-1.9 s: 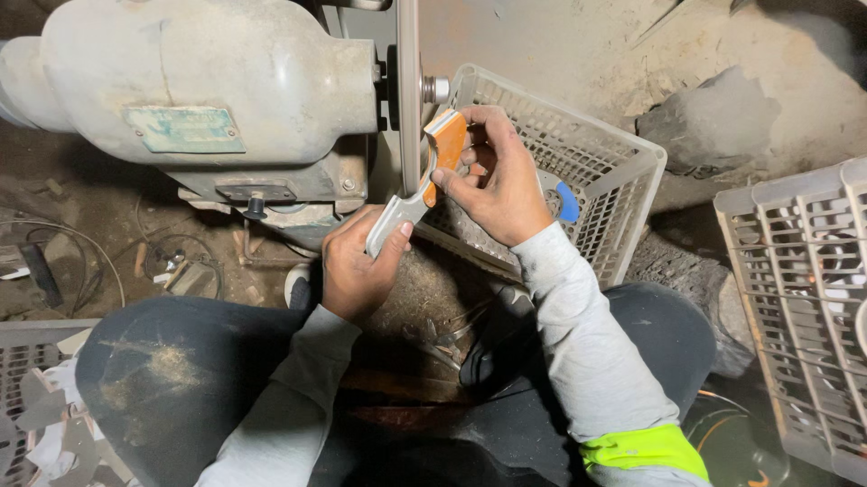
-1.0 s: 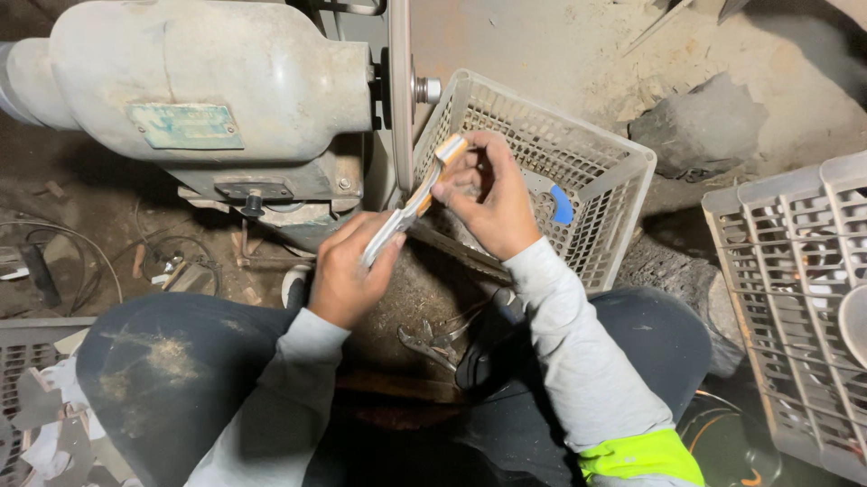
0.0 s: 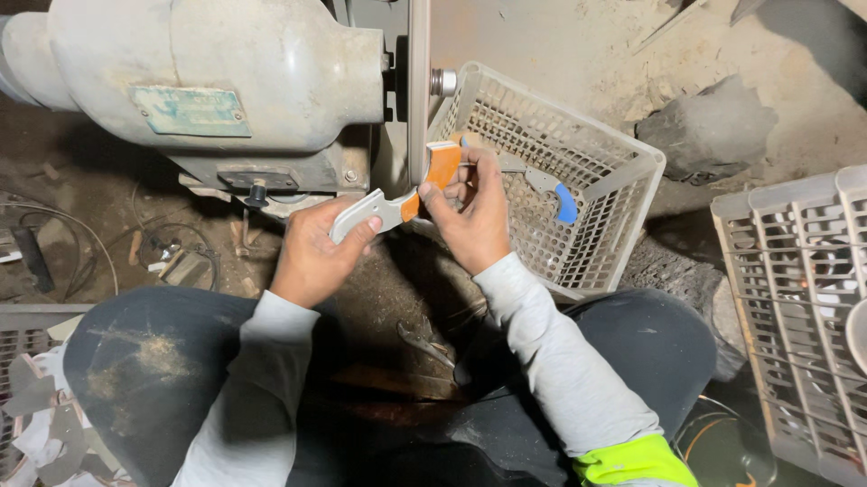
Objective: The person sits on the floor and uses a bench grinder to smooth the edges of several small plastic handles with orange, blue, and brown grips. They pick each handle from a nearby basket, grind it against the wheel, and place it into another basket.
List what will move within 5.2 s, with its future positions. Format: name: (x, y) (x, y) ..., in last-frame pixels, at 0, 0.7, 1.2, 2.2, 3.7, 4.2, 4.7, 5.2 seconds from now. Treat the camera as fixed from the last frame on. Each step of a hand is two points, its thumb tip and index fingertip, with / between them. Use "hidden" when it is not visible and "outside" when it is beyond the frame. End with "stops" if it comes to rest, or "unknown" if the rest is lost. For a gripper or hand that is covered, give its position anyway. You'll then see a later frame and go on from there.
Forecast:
metal handle with orange grip: (408, 204) (412, 199) (400, 212) (427, 187) (412, 215) (437, 189) (432, 189) (406, 217)
left hand: (375, 220)/(380, 210) (387, 218)/(387, 204) (368, 218)/(367, 210) (410, 210)/(413, 203) (396, 257)/(405, 225) (397, 196)/(408, 191) (390, 193)/(402, 184) (363, 215)/(375, 206)
right hand: (425, 187)/(454, 151) (436, 185)/(455, 148) (419, 197)/(445, 177) (445, 167)/(468, 121) (443, 211)/(450, 176) (464, 151)/(467, 155) (457, 151)/(463, 151) (433, 190)/(436, 189)

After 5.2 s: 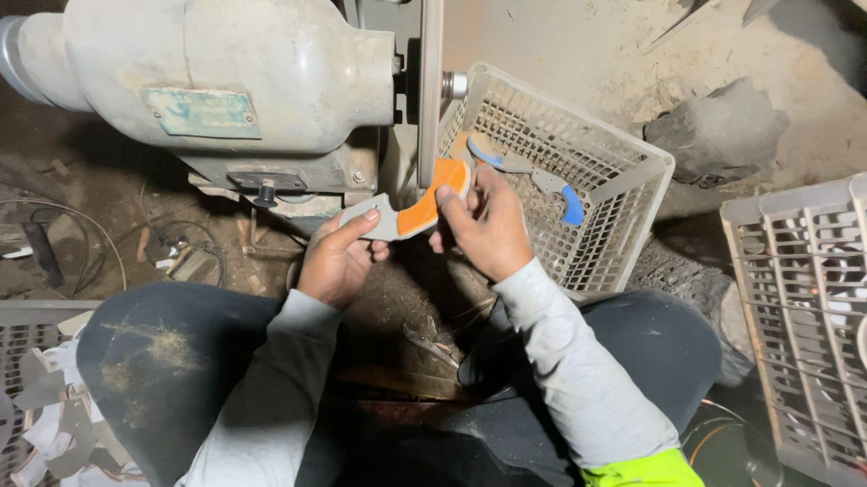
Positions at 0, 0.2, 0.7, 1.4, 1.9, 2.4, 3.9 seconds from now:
metal handle with orange grip: (413, 216) (405, 234) (424, 200) (392, 230) (438, 196) (442, 190) (408, 214)
left hand: (370, 214)/(382, 205) (363, 226)/(375, 217) (384, 196)/(401, 192) (353, 217)/(369, 204) (404, 200)/(425, 196) (404, 198)/(430, 193) (370, 209)/(388, 204)
right hand: (442, 190)/(444, 189) (447, 222)/(440, 219) (466, 170)/(463, 183) (439, 217)/(445, 231) (476, 166)/(473, 175) (471, 150)/(471, 150) (448, 193)/(448, 200)

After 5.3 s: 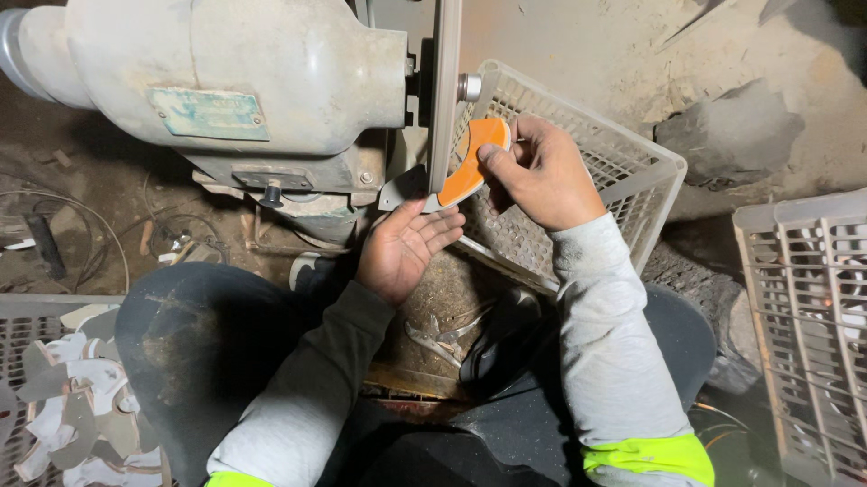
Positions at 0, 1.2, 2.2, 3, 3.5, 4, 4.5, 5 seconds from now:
metal handle with orange grip: (451, 191) (403, 229) (420, 205) (388, 234) (458, 252) (677, 334) outside outside
left hand: (413, 199)/(441, 197) (369, 229)/(383, 217) (384, 204)/(404, 207) (365, 253)/(368, 234) (418, 260)/(437, 240) (507, 361)/(522, 343) (469, 337)/(470, 317) (468, 341)/(472, 320)
right hand: (486, 148)/(494, 156) (449, 217)/(452, 220) (457, 176)/(457, 178) (440, 250)/(428, 224) (519, 213)/(510, 220) (699, 299)/(684, 281) outside outside

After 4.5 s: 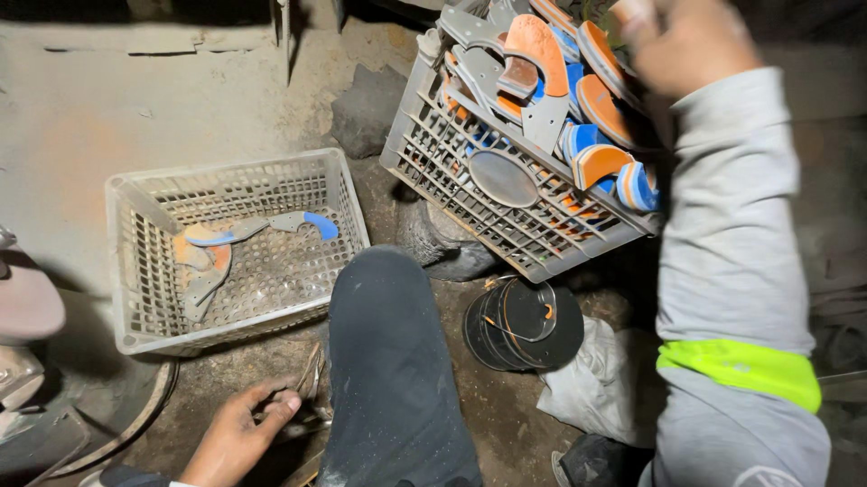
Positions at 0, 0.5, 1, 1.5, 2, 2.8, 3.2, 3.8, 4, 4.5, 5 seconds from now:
metal handle with orange grip: (623, 24) (610, 81) (593, 104) hidden hidden hidden hidden hidden hidden hidden hidden
metal handle with orange grip: (209, 277) (209, 277) (209, 277) (209, 277) (209, 286) (210, 304) (195, 348) (203, 343) (199, 344) (201, 339) (223, 273)
left hand: (294, 401)/(293, 382) (299, 404)/(299, 382) (279, 392)/(285, 377) (288, 416)/(288, 399) (304, 405)/(293, 395) (226, 353)/(213, 330) (191, 368)/(223, 353) (199, 377)/(213, 350) (193, 380)/(209, 353) (166, 383)/(194, 366) (221, 361)/(170, 321)
right hand: (629, 15)/(632, 8) (601, 103)/(641, 49) (375, 101)/(377, 78) (237, 260)/(233, 251) (210, 245)/(223, 243) (190, 274)/(210, 268) (195, 304)/(151, 278) (204, 349)/(191, 327) (198, 355)/(186, 328) (187, 358)/(166, 337) (207, 264)/(206, 275)

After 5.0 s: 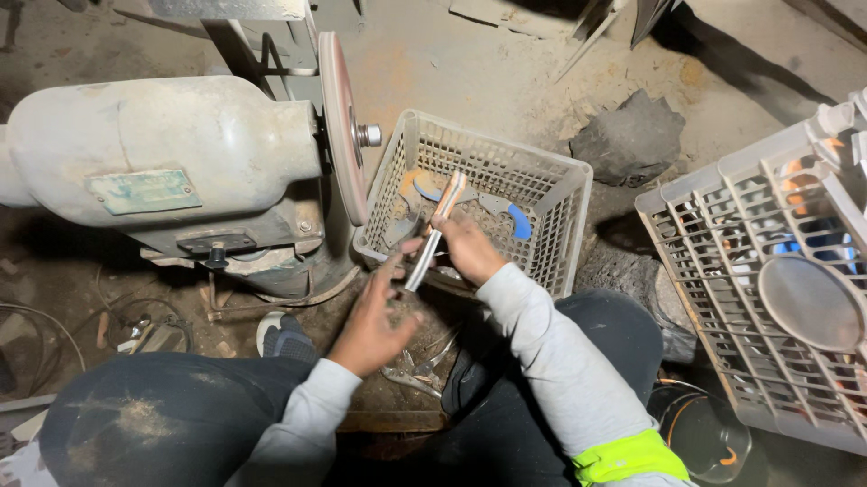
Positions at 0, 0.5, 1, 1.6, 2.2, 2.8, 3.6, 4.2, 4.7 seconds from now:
metal handle with orange grip: (436, 229) (378, 250) (368, 237) (361, 244) (367, 251) (369, 228) (357, 251) (358, 244) (350, 255)
left hand: (420, 309)/(396, 252) (373, 278)/(365, 264) (365, 264)/(355, 244) (351, 269)/(347, 255) (357, 284)/(355, 268) (366, 267)/(372, 266) (339, 280)/(342, 266) (338, 274)/(337, 262) (324, 278)/(326, 271)
right hand: (436, 218)/(427, 224) (397, 224)/(402, 193) (387, 207)/(396, 171) (376, 215)/(389, 184) (385, 222)/(397, 191) (377, 199)/(390, 159) (374, 224)/(390, 197) (377, 217)/(393, 193) (371, 230)/(391, 211)

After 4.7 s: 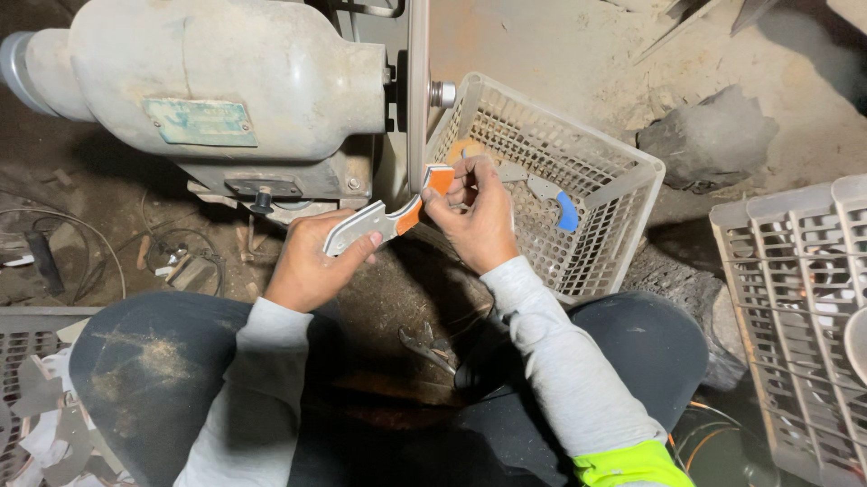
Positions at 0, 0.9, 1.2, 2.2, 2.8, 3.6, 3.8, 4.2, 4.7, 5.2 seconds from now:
metal handle with orange grip: (402, 218) (401, 224) (397, 226) (436, 189) (411, 219) (416, 209) (408, 215) (388, 242) (430, 203) (433, 194)
left hand: (376, 237)/(378, 230) (376, 244)/(376, 236) (369, 247)/(372, 236) (389, 203)/(403, 193) (364, 219)/(380, 212) (382, 207)/(397, 203) (375, 214)/(391, 213) (352, 229)/(368, 222) (398, 212)/(418, 207) (397, 205)/(424, 204)
right hand: (428, 194)/(453, 178) (427, 200)/(451, 181) (423, 206)/(450, 189) (456, 150)/(456, 149) (439, 192)/(436, 194) (453, 173)/(462, 187) (442, 181)/(455, 195) (432, 227)/(437, 241) (461, 161)/(466, 171) (457, 146)/(466, 160)

